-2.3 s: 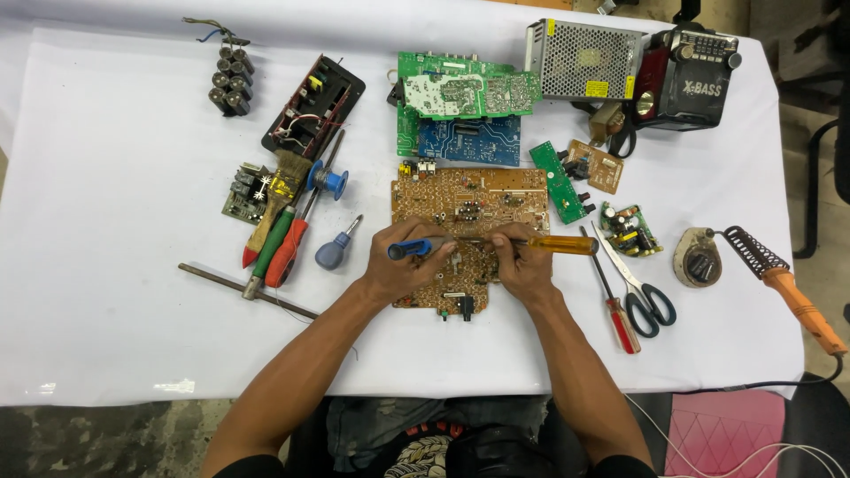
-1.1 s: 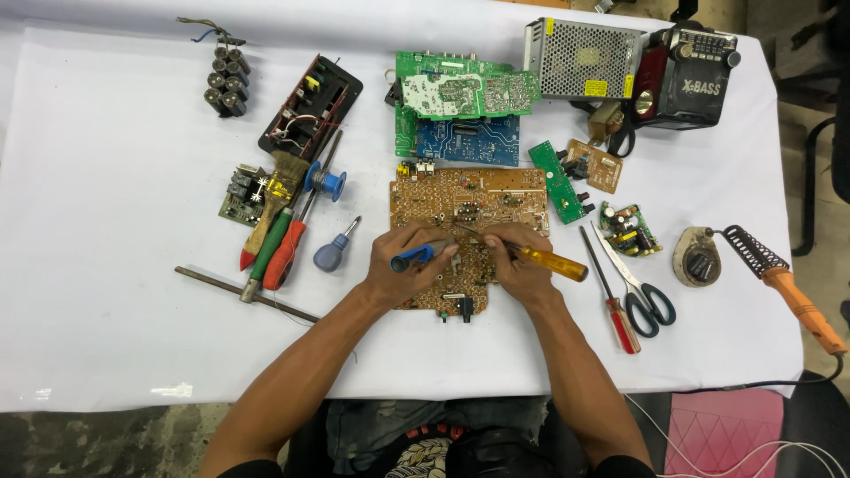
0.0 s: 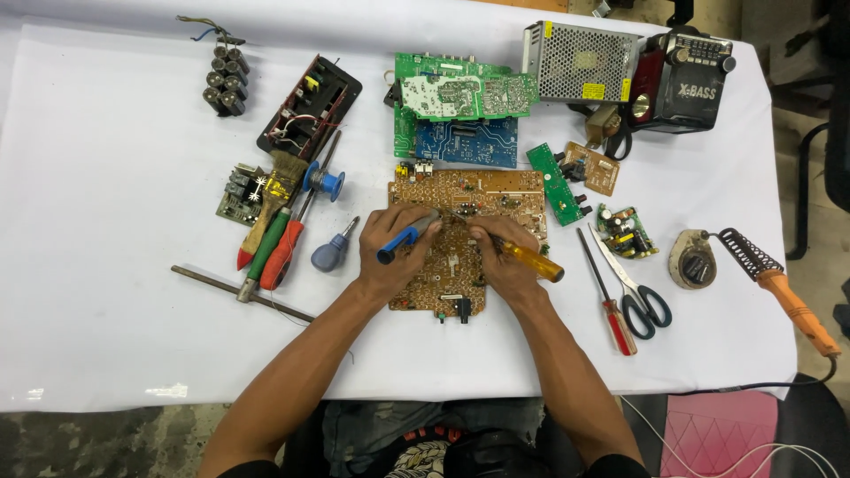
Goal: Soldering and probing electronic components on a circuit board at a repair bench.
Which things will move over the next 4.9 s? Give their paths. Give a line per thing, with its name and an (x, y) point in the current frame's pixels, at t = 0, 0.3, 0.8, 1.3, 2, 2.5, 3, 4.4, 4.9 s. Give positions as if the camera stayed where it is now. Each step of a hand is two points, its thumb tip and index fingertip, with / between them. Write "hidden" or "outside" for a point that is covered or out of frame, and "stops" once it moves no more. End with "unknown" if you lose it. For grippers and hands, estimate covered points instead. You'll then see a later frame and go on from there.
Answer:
blue and gray desoldering pump: (408, 235) (405, 233) (405, 233) (408, 233) (408, 233) (405, 234) (408, 245) (402, 238) (387, 228)
left hand: (438, 219)/(433, 212) (438, 219)/(433, 209) (438, 218)/(432, 207) (442, 222)/(438, 211) (442, 224)/(438, 214) (440, 226)/(434, 220) (442, 232)/(437, 231) (438, 236)/(437, 233) (423, 241)/(421, 231)
right hand: (473, 224)/(465, 224) (473, 222)/(465, 221) (469, 224)/(460, 224) (475, 229)/(465, 230) (475, 231)/(467, 234) (480, 233)/(473, 239) (479, 234)/(473, 240) (481, 235)/(473, 240) (469, 238)/(460, 242)

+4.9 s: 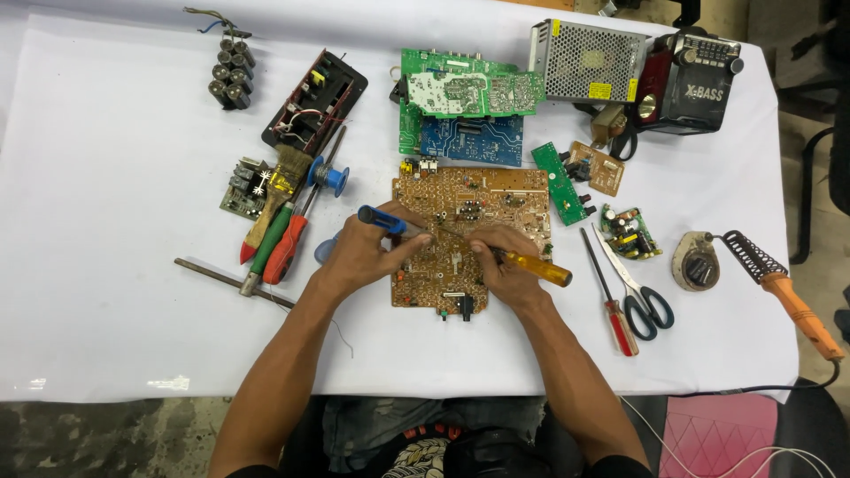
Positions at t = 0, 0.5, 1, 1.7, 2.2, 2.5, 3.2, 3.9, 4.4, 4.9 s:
blue and gray desoldering pump: (392, 224) (382, 224) (387, 226) (394, 230) (421, 256) (423, 259) (421, 252) (410, 245) (402, 234) (403, 234)
amber-handled screwdriver: (511, 256) (513, 254) (513, 254) (534, 237) (553, 231) (557, 232) (583, 223) (565, 231) (545, 232) (542, 237)
left hand: (427, 238)/(425, 228) (419, 242)/(422, 229) (422, 248)/(427, 233) (432, 247)/(438, 233) (454, 252)/(454, 242) (458, 255)/(457, 244) (454, 246)/(453, 232) (447, 235)/(442, 222) (437, 220)/(431, 206) (438, 220)/(433, 207)
right hand: (473, 236)/(464, 240) (474, 240)/(466, 247) (476, 242)/(468, 251) (491, 233)/(485, 244) (518, 220)/(506, 228) (522, 219)/(507, 230) (544, 212)/(529, 223) (536, 211)/(523, 216) (518, 208)/(510, 207) (509, 213)/(502, 209)

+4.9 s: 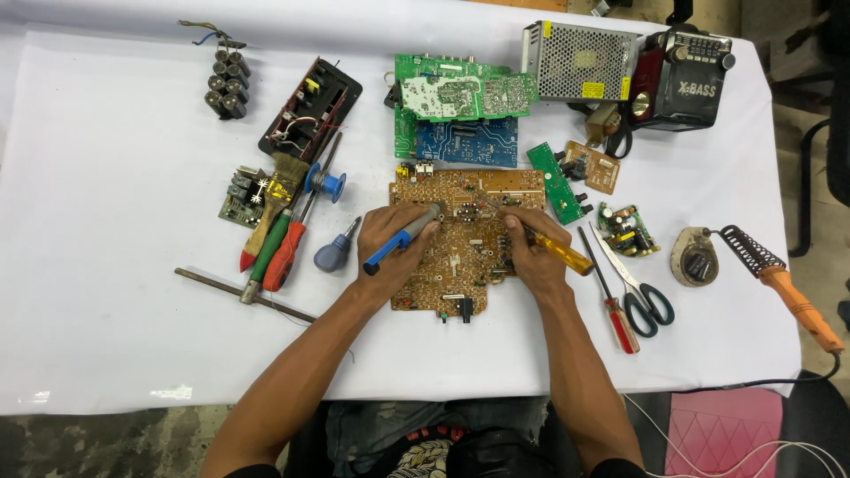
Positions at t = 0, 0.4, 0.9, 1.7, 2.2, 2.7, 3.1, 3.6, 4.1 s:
blue and gray desoldering pump: (401, 238) (401, 238) (403, 239) (399, 229) (396, 226) (393, 224) (399, 219) (409, 190) (409, 184)
left hand: (435, 224)/(430, 210) (436, 224)/(429, 210) (440, 224)/(431, 208) (435, 220)/(425, 206) (435, 219)/(423, 205) (430, 222)/(416, 212) (429, 214)/(423, 199) (444, 203)/(437, 188) (443, 195)/(432, 173)

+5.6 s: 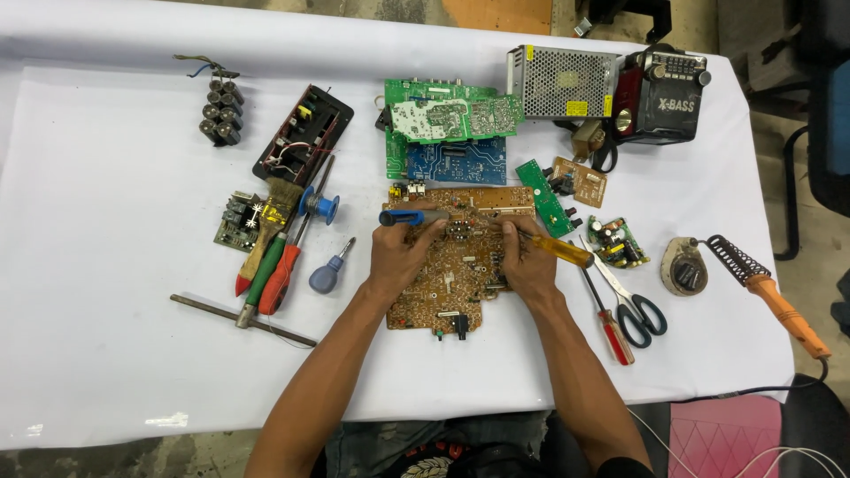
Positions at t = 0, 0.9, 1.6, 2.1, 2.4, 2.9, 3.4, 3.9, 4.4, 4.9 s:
amber-handled screwdriver: (534, 239) (533, 240) (513, 238) (508, 229) (504, 234) (501, 239) (507, 237) (526, 229) stops
right hand: (508, 222)/(494, 223) (505, 221)/(490, 222) (481, 223)/(473, 220) (474, 217)/(462, 216) (469, 222)/(458, 222) (471, 222)/(462, 218) (476, 221)/(465, 222) (497, 217)/(487, 220) (504, 213)/(492, 219) (504, 214)/(492, 219)

